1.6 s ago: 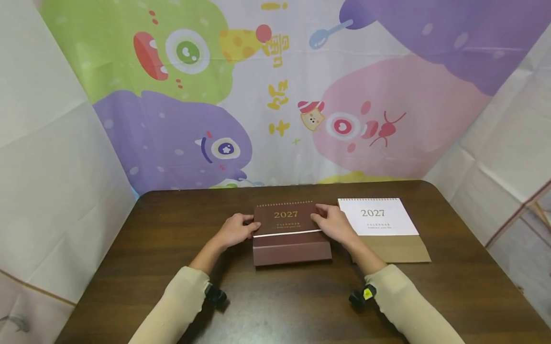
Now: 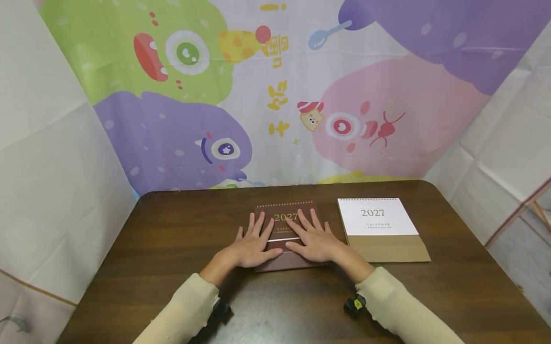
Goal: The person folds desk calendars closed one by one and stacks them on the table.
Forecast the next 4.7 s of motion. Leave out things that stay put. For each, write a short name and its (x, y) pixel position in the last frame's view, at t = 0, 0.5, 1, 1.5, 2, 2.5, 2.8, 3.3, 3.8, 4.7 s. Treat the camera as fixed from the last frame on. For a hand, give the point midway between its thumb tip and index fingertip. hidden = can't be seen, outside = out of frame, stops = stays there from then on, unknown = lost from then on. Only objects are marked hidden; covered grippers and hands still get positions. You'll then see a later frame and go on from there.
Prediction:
maroon 2027 desk calendar: (289, 235) (289, 236) (289, 237) (289, 236) (290, 236) (290, 235) (290, 236) (290, 235) (288, 233) (310, 225)
right hand: (283, 227) (283, 230) (283, 231) (284, 230) (297, 215) (305, 211) (304, 213) (302, 215) (300, 219) (320, 210)

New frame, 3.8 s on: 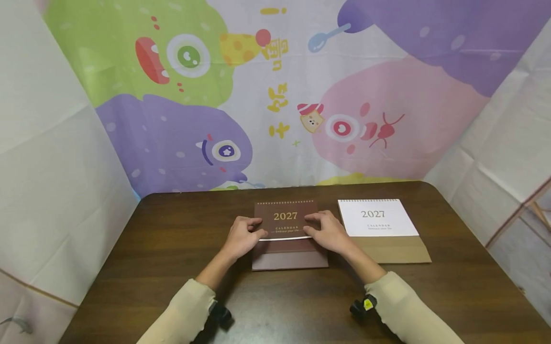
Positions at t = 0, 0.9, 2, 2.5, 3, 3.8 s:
maroon 2027 desk calendar: (288, 234) (310, 226) (357, 224) (374, 224) (380, 224) (379, 229)
left hand: (262, 223) (283, 216) (326, 213) (341, 210) (347, 209) (348, 213)
right hand: (300, 220) (320, 212) (361, 206) (379, 206) unknown

